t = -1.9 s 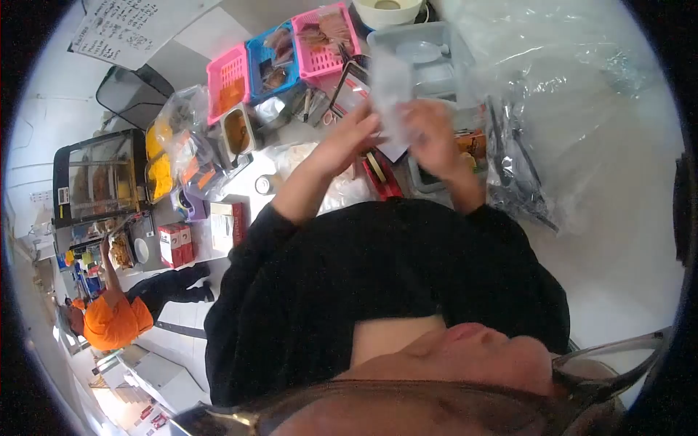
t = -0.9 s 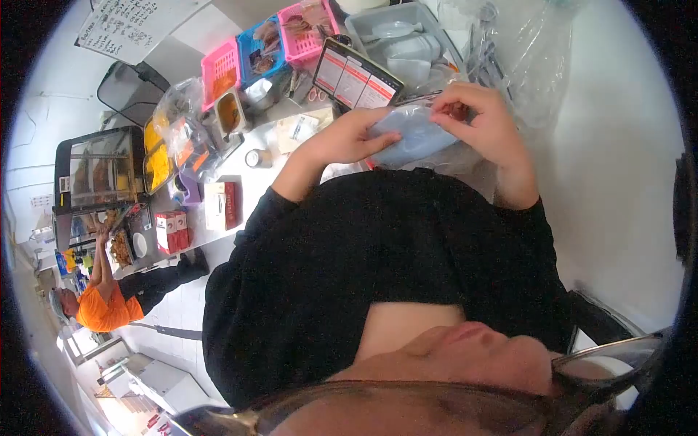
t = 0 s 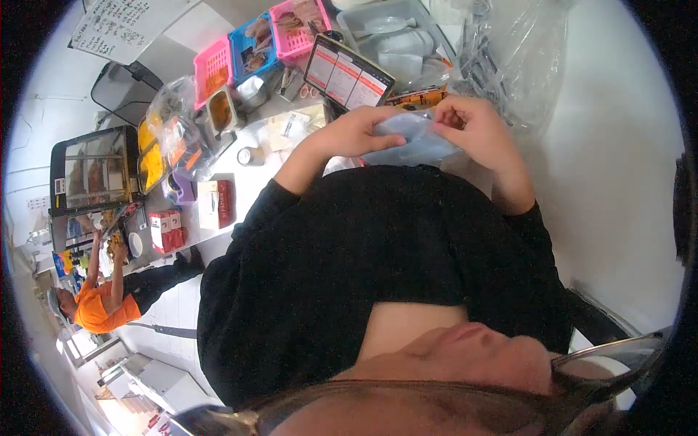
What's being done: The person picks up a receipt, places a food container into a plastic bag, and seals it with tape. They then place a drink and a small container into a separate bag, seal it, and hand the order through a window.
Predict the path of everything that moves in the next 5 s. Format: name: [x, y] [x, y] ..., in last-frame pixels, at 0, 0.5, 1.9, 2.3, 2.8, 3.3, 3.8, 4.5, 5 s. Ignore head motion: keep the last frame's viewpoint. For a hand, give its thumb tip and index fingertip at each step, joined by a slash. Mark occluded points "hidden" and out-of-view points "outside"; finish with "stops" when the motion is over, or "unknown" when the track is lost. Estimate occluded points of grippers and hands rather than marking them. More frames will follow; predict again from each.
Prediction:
pack of clear plastic bags: [412, 140] [406, 118] hidden hidden hidden hidden hidden hidden hidden
small clear plastic bag: hidden [470, 90] [206, 152] [144, 250] [135, 302] [165, 286] [180, 264] [214, 246] [200, 248]
left hand: [403, 146]/[412, 122] [414, 91]/[428, 74] [183, 160]/[195, 151] [142, 258]/[147, 251] [134, 309]/[134, 300] [151, 287]/[135, 280] [183, 268]/[188, 266] [212, 249]/[221, 250] [199, 256]/[190, 248]
right hand: [437, 127]/[436, 122] [506, 72]/[499, 67] [183, 376]/[176, 371] [173, 422]/[170, 419] [164, 382]/[160, 382] [153, 278]/[156, 274] [168, 262]/[169, 252] [216, 250]/[222, 247] [204, 246]/[206, 243]

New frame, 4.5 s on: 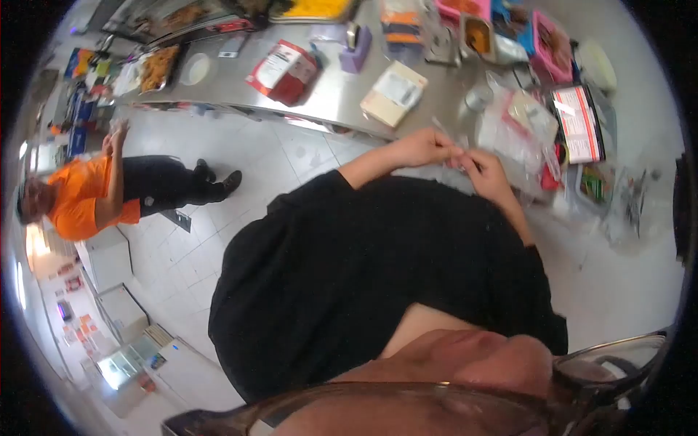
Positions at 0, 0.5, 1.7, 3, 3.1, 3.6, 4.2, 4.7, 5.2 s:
small clear plastic bag: [455, 150] [411, 133] hidden [462, 131] [461, 128] [449, 134] [456, 133] [455, 133] [435, 133]
left hand: [459, 154]/[458, 162] [398, 139]/[394, 121] [365, 162]/[376, 136] [457, 146]/[453, 144] [457, 140]/[453, 141] [450, 143]/[446, 139] [429, 123]/[431, 118] [440, 117]/[437, 118] [426, 117]/[421, 112]
right hand: [462, 159]/[461, 159] [422, 136]/[427, 135] [393, 153]/[393, 147] [466, 141]/[465, 147] [466, 139]/[464, 144] [459, 142]/[460, 144] [482, 140]/[483, 142] [479, 133]/[482, 132] [475, 104]/[491, 84]

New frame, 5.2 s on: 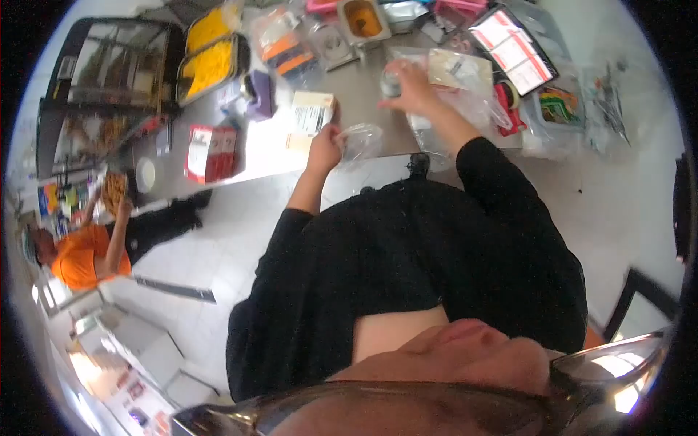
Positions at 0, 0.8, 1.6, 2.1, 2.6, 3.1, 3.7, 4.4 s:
small clear plastic bag: [361, 144] [368, 131] [374, 136] [383, 132] [387, 127] [381, 135] [380, 133] [376, 129]
silver drink can: [392, 83] [377, 124] [380, 134] [389, 136] stops
left hand: [345, 134]/[338, 131] [365, 123]/[364, 128] [351, 140]/[350, 141] [352, 126]/[351, 124] [347, 112]/[351, 110] [366, 113]/[369, 114] [365, 112]/[359, 117] [350, 109]/[346, 113]
right hand: [382, 99]/[389, 68] [373, 130]/[366, 108] [401, 138]/[400, 135] [410, 133]/[412, 126] [408, 118]/[410, 120] [371, 115]/[367, 110] [372, 126]/[370, 125] [399, 145]/[401, 142]

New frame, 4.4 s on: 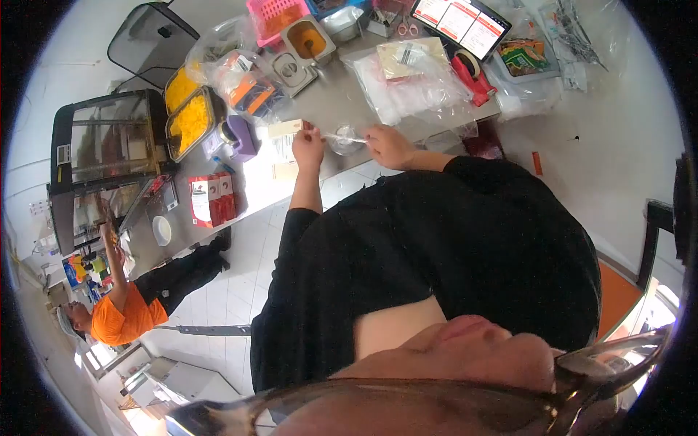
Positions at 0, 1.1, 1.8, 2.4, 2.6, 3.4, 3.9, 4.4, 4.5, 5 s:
small clear plastic bag: [345, 140] [342, 110] [341, 106] stops
silver drink can: [346, 141] [343, 104] [342, 99] [343, 98] [342, 98] [343, 100] stops
left hand: [317, 128]/[316, 133] [345, 120]/[327, 103] stops
right hand: [368, 149]/[369, 145] [498, 52]/[500, 33] [499, 50]/[500, 29] [497, 51]/[497, 32] [494, 55]/[490, 37] [492, 56]/[489, 37] [497, 50]/[497, 30] [496, 49]/[497, 30] [491, 53]/[489, 35] [496, 49]/[501, 26]

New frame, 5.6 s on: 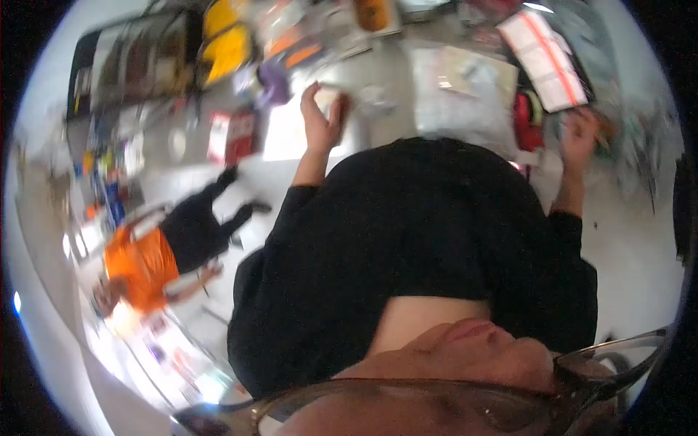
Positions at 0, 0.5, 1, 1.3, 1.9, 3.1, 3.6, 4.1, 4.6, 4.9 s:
small clear plastic bag: [377, 100] [362, 97] [371, 79] [357, 77] [389, 81] stops
silver drink can: [376, 99] [362, 98] [373, 80] [360, 78] [395, 81] stops
beige food box with receipt: [325, 114] [323, 114] [340, 109] stops
orange and blue box in a plastic bag: [290, 44] [290, 44] [290, 44] [292, 48] [289, 48] [269, 165] [268, 182] [268, 171] [269, 130] [267, 121]
left hand: [339, 105]/[318, 88] [326, 128]/[310, 124] [313, 125]/[310, 107] [262, 68]/[249, 57] [258, 54]/[262, 49] [206, 199]/[210, 172] [198, 189]/[212, 172] [218, 164]/[241, 155] [183, 152]/[191, 149] [190, 118]/[203, 105]
right hand: [571, 119]/[573, 113] [365, 105]/[359, 83] [411, 108]/[416, 100] [340, 93]/[340, 77] [289, 68]/[293, 56] [269, 127]/[263, 131] [219, 184]/[213, 160] [164, 193]/[152, 186] [302, 127]/[304, 96] [263, 165]/[225, 126]

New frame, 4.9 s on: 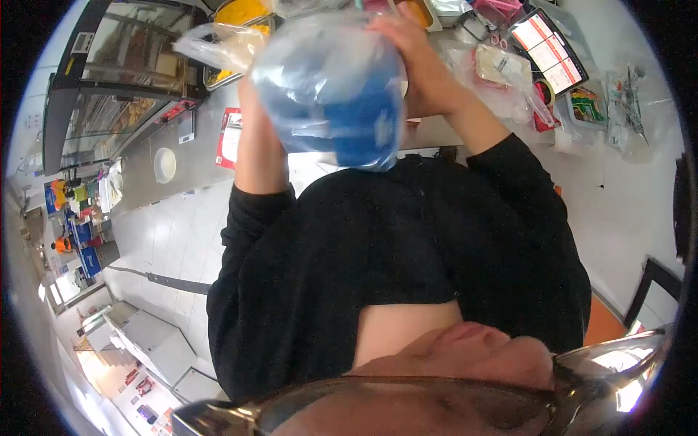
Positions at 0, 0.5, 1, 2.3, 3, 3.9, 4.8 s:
small clear plastic bag: [437, 72] [437, 72] [437, 72] [437, 72] [438, 78] [441, 81] [405, 69]
silver drink can: [438, 74] [438, 74] [438, 74] [438, 74] [441, 83] [442, 84] [410, 82]
orange and blue box in a plastic bag: [333, 93] [312, 128] [324, 140] [325, 151] [328, 147] [321, 136] [340, 132]
left hand: [267, 49]/[286, 40] [301, 128]/[298, 122] [321, 141]/[312, 134] [329, 162]/[323, 149] [338, 167]/[326, 145] [329, 149]/[318, 134] [336, 148]/[340, 135]
right hand: [378, 112]/[367, 36] [463, 67]/[467, 60] [451, 62]/[452, 59] [462, 56]/[461, 53] [436, 74]/[434, 65] [441, 90]/[437, 81] [390, 35]/[394, 37]

